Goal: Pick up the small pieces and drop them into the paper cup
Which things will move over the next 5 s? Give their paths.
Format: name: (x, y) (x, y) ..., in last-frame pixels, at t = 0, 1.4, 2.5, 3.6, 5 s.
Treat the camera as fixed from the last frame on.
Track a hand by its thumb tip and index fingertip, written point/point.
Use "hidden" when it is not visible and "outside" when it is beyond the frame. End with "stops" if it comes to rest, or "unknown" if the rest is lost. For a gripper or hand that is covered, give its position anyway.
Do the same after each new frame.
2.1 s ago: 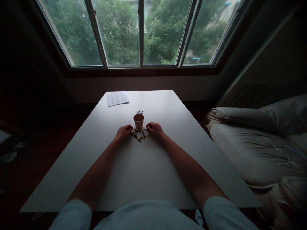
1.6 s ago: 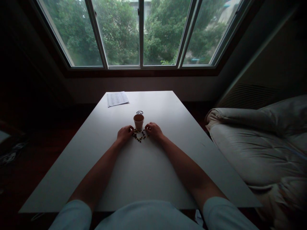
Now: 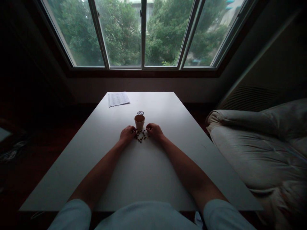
left hand: (136, 132)/(136, 132) (135, 129)/(137, 130) (138, 129)/(139, 130) (136, 128)/(140, 125) (139, 130)/(140, 120)

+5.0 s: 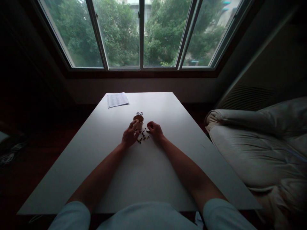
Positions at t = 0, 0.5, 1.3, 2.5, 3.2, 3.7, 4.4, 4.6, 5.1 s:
left hand: (138, 131)/(139, 121) (138, 131)/(139, 121) (138, 130)/(139, 122) (138, 130)/(139, 121) (135, 130)/(137, 126) (137, 132)/(138, 129) (137, 133)/(139, 131) (135, 132)/(137, 130) (134, 132)/(134, 132)
right hand: (149, 127)/(147, 126) (149, 127)/(147, 127) (149, 127)/(146, 126) (144, 127)/(141, 120) (150, 124)/(148, 120) (149, 127)/(146, 126) (149, 128)/(146, 128) (154, 126)/(151, 125) (148, 130)/(146, 129)

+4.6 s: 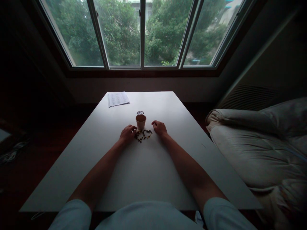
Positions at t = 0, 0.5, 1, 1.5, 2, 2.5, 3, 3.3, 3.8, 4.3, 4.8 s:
left hand: (136, 131)/(137, 129) (135, 131)/(134, 132) (139, 137)/(138, 133) (140, 139)/(138, 133) (139, 138)/(138, 133) (139, 140)/(138, 132) (137, 136)/(138, 133) (137, 134)/(136, 132) stops
right hand: (154, 125)/(152, 124) (148, 129)/(147, 128) (151, 127)/(150, 127) (149, 129)/(148, 128) (144, 133)/(145, 130) (143, 137)/(143, 129) (148, 133)/(146, 129) (148, 133)/(148, 132) (146, 135)/(146, 133) (146, 134)/(145, 132) (149, 124)/(149, 122)

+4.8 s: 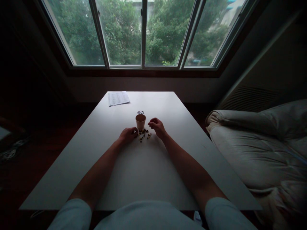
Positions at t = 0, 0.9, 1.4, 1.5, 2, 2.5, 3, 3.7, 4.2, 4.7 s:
left hand: (137, 133)/(138, 133) (138, 133)/(139, 133) (138, 133)/(139, 133) (138, 133)/(139, 133) (138, 133)/(139, 133) (139, 139)/(141, 138) (141, 135)/(141, 134) (139, 122)/(138, 121) (136, 120)/(136, 119) (135, 129)/(136, 129)
right hand: (149, 123)/(150, 122) (146, 115)/(144, 115) (147, 116)/(143, 116) (147, 116)/(143, 116) (148, 117)/(145, 117) (152, 120)/(151, 121) (154, 120)/(153, 121) (153, 121)/(152, 121) (150, 124)/(149, 124) (144, 131)/(143, 129)

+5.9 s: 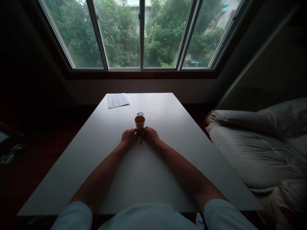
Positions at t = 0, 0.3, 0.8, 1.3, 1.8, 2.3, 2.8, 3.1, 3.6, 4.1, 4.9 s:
right hand: (142, 133)/(142, 132) (143, 131)/(143, 131) (147, 127)/(146, 126) (148, 126)/(146, 124) (149, 125)/(147, 123) (153, 122)/(150, 119) (148, 120)/(145, 116) (152, 119)/(149, 118) (145, 129)/(142, 128) (143, 129)/(141, 128) (141, 129)/(141, 129)

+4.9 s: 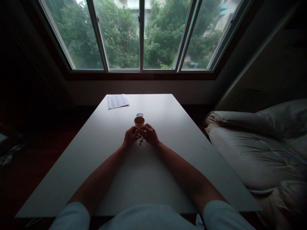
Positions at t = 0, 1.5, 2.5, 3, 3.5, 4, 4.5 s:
left hand: (139, 130)/(139, 130) (134, 130)/(134, 126) (131, 137)/(134, 135) (132, 137)/(134, 136) (131, 136)/(133, 135) (132, 133)/(133, 133) (132, 133)/(134, 133)
right hand: (141, 130)/(140, 131) (144, 133)/(142, 133) (143, 136)/(140, 135) (142, 134)/(140, 133) (142, 134)/(142, 134) (142, 128)/(143, 128) (140, 127)/(140, 126)

